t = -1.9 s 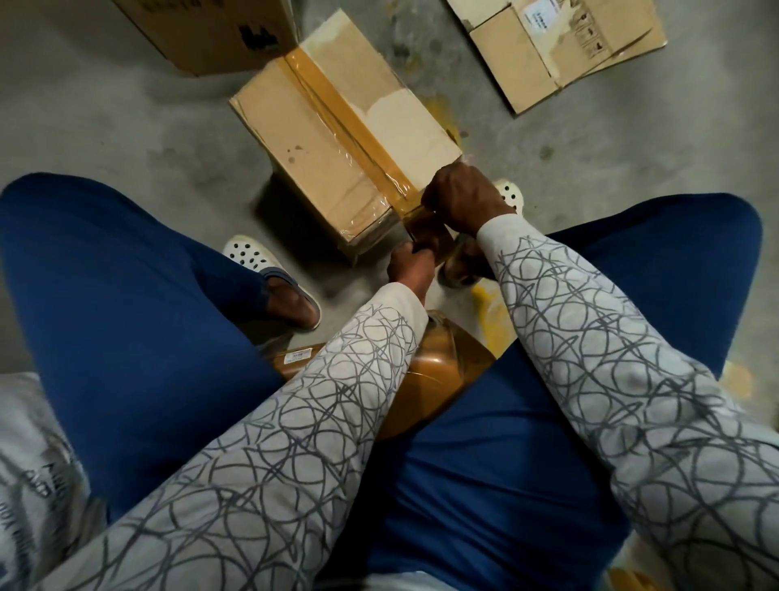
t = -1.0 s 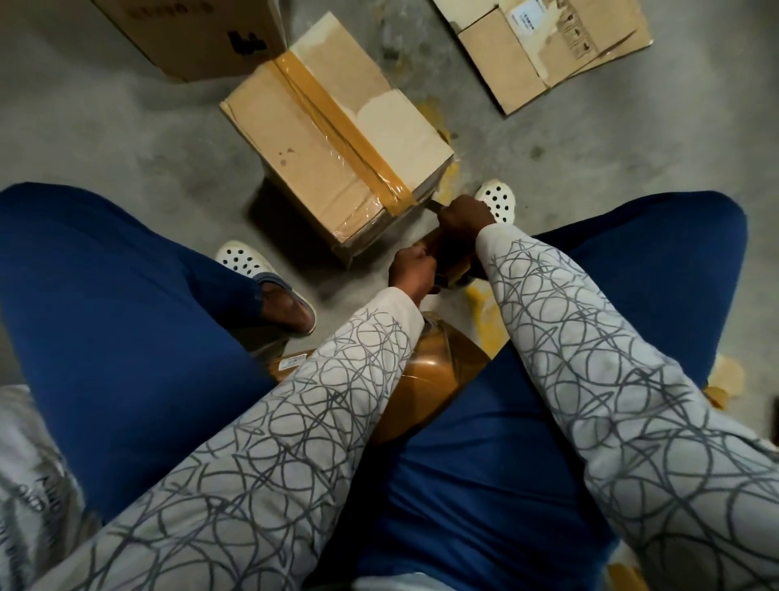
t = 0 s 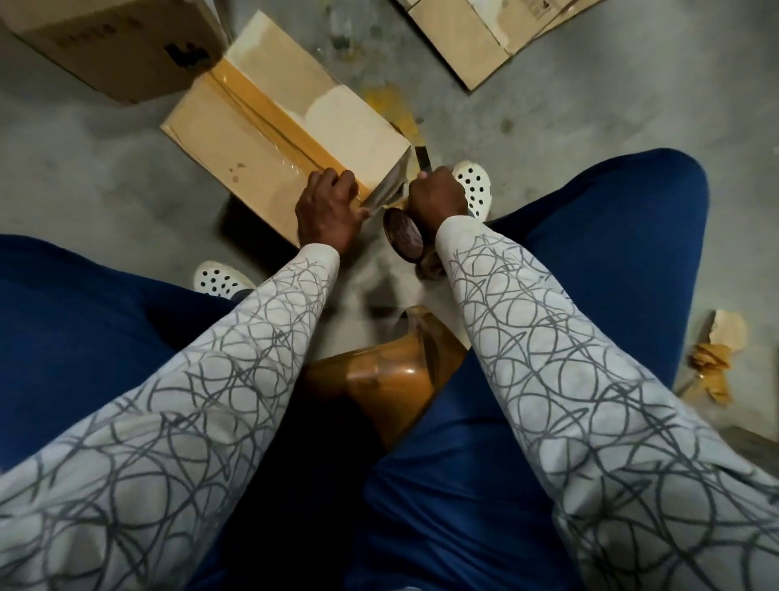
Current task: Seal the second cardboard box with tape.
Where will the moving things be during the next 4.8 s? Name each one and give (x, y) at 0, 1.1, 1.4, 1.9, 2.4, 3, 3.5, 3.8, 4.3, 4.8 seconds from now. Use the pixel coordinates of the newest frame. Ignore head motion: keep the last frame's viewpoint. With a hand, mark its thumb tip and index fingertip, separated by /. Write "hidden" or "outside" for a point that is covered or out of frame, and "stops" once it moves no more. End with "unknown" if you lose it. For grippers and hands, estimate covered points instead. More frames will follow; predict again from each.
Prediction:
taped cardboard box: (286, 132) (284, 155) stops
brown packing tape roll: (407, 234) (340, 310) (336, 320) (326, 307) (320, 305) (329, 303) (335, 301) (346, 293) (359, 285) (355, 289)
blue utility knife: (425, 165) (312, 254) (316, 257) (314, 250) (301, 257) (328, 242) (341, 235) (364, 221) (381, 213) (371, 217)
small scrap of brown tape: hidden hidden hidden hidden hidden (258, 320) (244, 282) (265, 315) (323, 387) (319, 371)
left hand: (368, 212)/(350, 198) (303, 293)/(309, 290) (312, 309)/(306, 312) (298, 308)/(295, 297) (290, 309)/(287, 305) (285, 309)/(254, 251) (241, 267)/(236, 272) (276, 294)/(262, 293) (340, 367)/(334, 355) (329, 362)/(330, 320)
right hand: (425, 174)/(433, 180) (319, 295)/(337, 263) (327, 278)/(338, 257) (319, 278)/(334, 252) (301, 298)/(322, 253) (335, 261)/(342, 244) (347, 253)/(357, 241) (369, 246)/(375, 231) (385, 236)/(392, 218) (378, 243)/(385, 227)

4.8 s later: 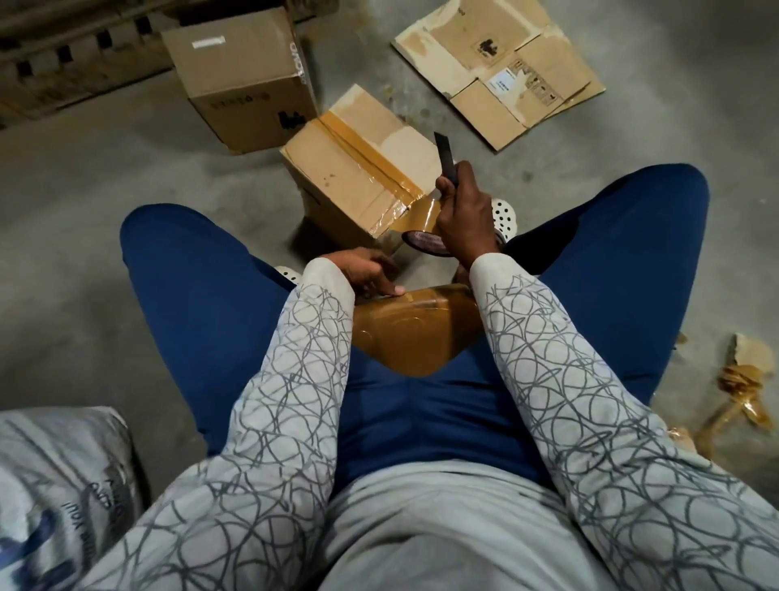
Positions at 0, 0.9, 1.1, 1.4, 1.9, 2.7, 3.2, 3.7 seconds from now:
brown packing tape roll: (426, 227) (408, 235) (407, 235) (416, 256) (372, 253) (391, 266) (380, 241) (400, 237)
blue utility knife: (447, 162) (405, 192) (403, 198) (427, 202) (434, 278) (426, 280) stops
left hand: (399, 290)/(397, 270) (390, 230)/(388, 228) (391, 230)/(390, 227) (391, 239)/(385, 232) (374, 259)/(375, 255) (378, 255)/(387, 247) (349, 211)/(347, 196) (365, 237)/(361, 234)
right hand: (448, 186)/(451, 180) (405, 225)/(416, 199) (404, 224)/(416, 204) (428, 214)/(430, 213) (433, 267)/(440, 276) (384, 243)/(381, 250) (360, 225)/(366, 217) (384, 241)/(406, 234)

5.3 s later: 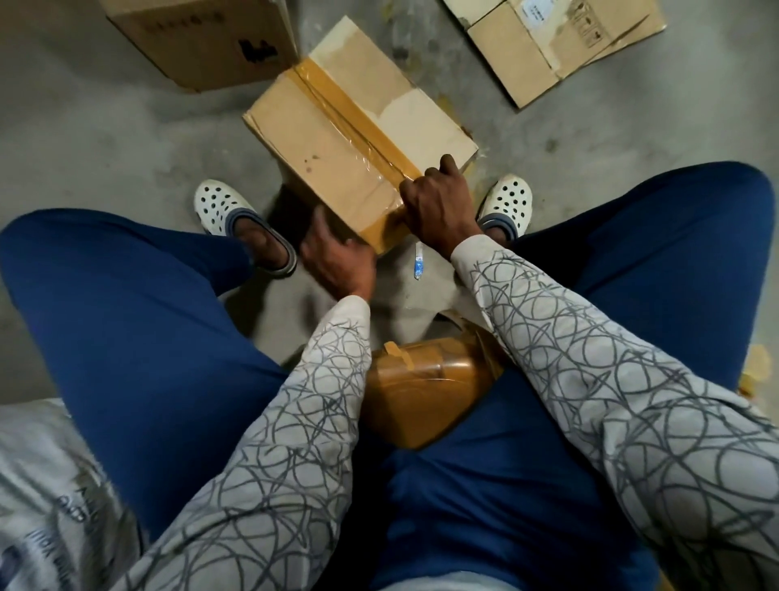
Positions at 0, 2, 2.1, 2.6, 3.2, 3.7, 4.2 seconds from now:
taped cardboard box: (359, 132) (359, 132) (359, 132) (359, 132) (358, 117) (298, 99) (287, 115)
brown packing tape roll: (414, 213) (495, 142) (495, 141) (490, 143) (496, 137) (413, 197) (400, 216)
left hand: (354, 245)/(320, 212) (382, 243)/(374, 205) (385, 245)/(376, 204) (452, 175)/(455, 135) (466, 161)/(476, 116) (368, 187)/(379, 163) (400, 225)/(407, 225)
right hand: (419, 215)/(425, 215) (471, 148)/(510, 141) (467, 144)/(508, 137) (479, 149)/(491, 141) (483, 137)/(498, 138) (407, 197)/(426, 198) (414, 212)/(414, 193)

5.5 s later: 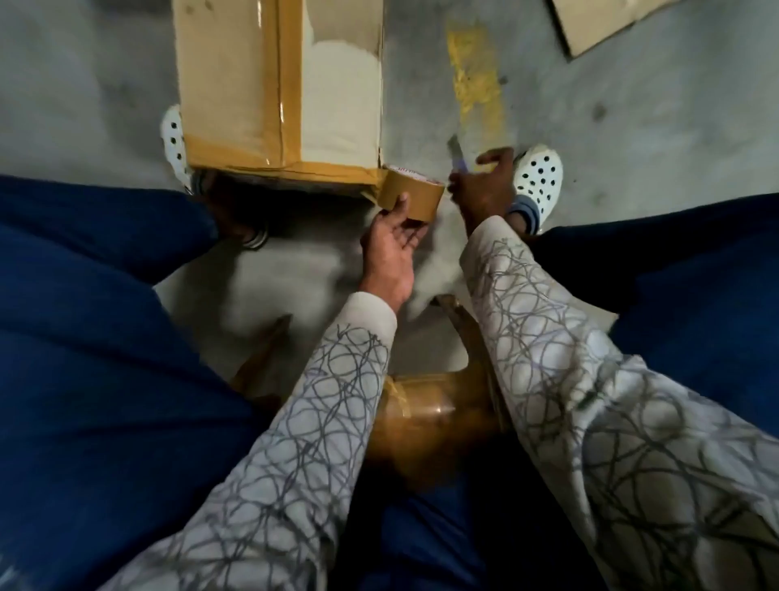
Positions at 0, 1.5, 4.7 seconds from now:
brown packing tape roll: (410, 195) (371, 185) (405, 220)
blue utility knife: (459, 162) (360, 70) (377, 186)
left hand: (410, 206)/(408, 204) (377, 207)/(378, 183) (398, 211)/(401, 219)
right hand: (457, 175)/(476, 166) (335, 163)/(355, 113) (399, 149)/(394, 161)

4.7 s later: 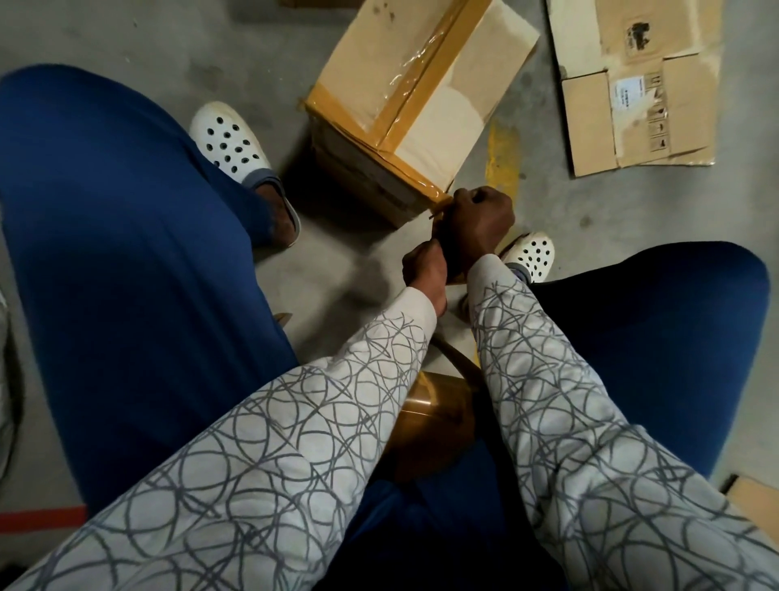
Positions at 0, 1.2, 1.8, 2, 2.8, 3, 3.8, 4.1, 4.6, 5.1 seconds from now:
brown packing tape roll: (448, 250) (438, 285) (416, 291) (399, 289) (396, 278) (401, 283) (502, 303) (506, 293) (489, 317) (471, 344)
blue utility knife: (439, 216) (499, 209) (417, 237) (395, 245) (393, 238) (403, 241) (569, 348) (535, 347) (530, 323) (516, 337)
left hand: (447, 241)/(443, 249) (446, 264)/(455, 278) (442, 238)/(443, 249) (408, 233)/(418, 247) (405, 226)/(413, 241) (419, 235)/(419, 242) (475, 346)/(470, 254) (473, 337)/(474, 253) (484, 304)/(458, 247) (452, 299)/(457, 296)
right hand: (464, 193)/(456, 201) (520, 198)/(505, 214) (422, 250)/(422, 250) (431, 236)/(426, 240) (448, 202)/(433, 203) (458, 212)/(444, 192) (564, 331)/(563, 330) (561, 319)/(525, 312) (489, 328)/(499, 316) (483, 334)/(483, 336)

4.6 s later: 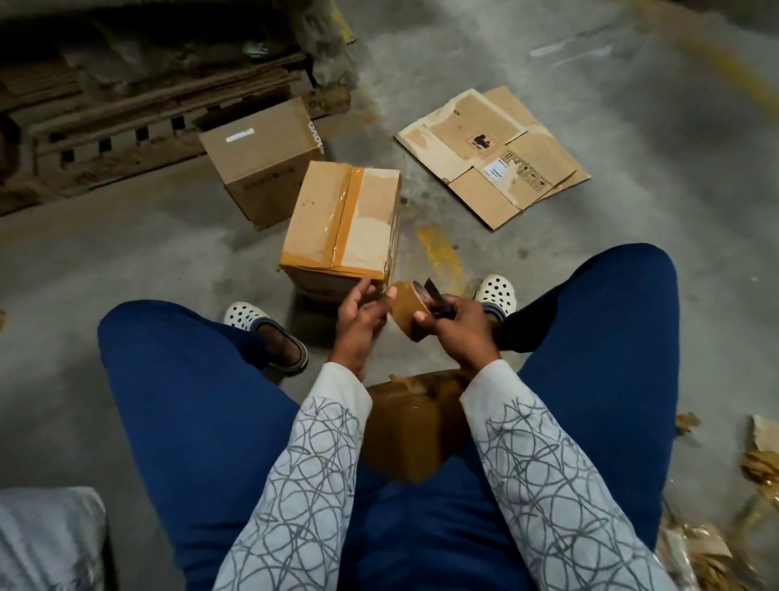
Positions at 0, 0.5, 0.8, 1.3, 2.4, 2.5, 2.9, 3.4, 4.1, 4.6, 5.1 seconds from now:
brown packing tape roll: (411, 310) (409, 332) (406, 337) (418, 332) (367, 161) (370, 153) (359, 153) (348, 150) (335, 147) stops
blue utility knife: (438, 301) (430, 311) (422, 323) (430, 315) hidden hidden hidden hidden hidden hidden hidden
left hand: (395, 298)/(373, 280) (383, 310)/(385, 307) (369, 309)/(372, 307) (349, 296)/(351, 297) (322, 157)/(321, 153) (325, 151)/(323, 149) (316, 149)/(314, 145) (312, 142)/(300, 150) (305, 164)/(306, 168) (301, 161)/(309, 158) (333, 173)/(322, 166)
right hand: (414, 316)/(418, 307) (403, 316)/(414, 323) (395, 326)/(424, 343) (397, 310)/(424, 328) (371, 179)/(374, 162) (371, 168)/(382, 148) (367, 157)/(363, 128) (348, 145)/(345, 124) (343, 151)/(327, 124) (346, 154)/(331, 125) (350, 150)/(329, 129)

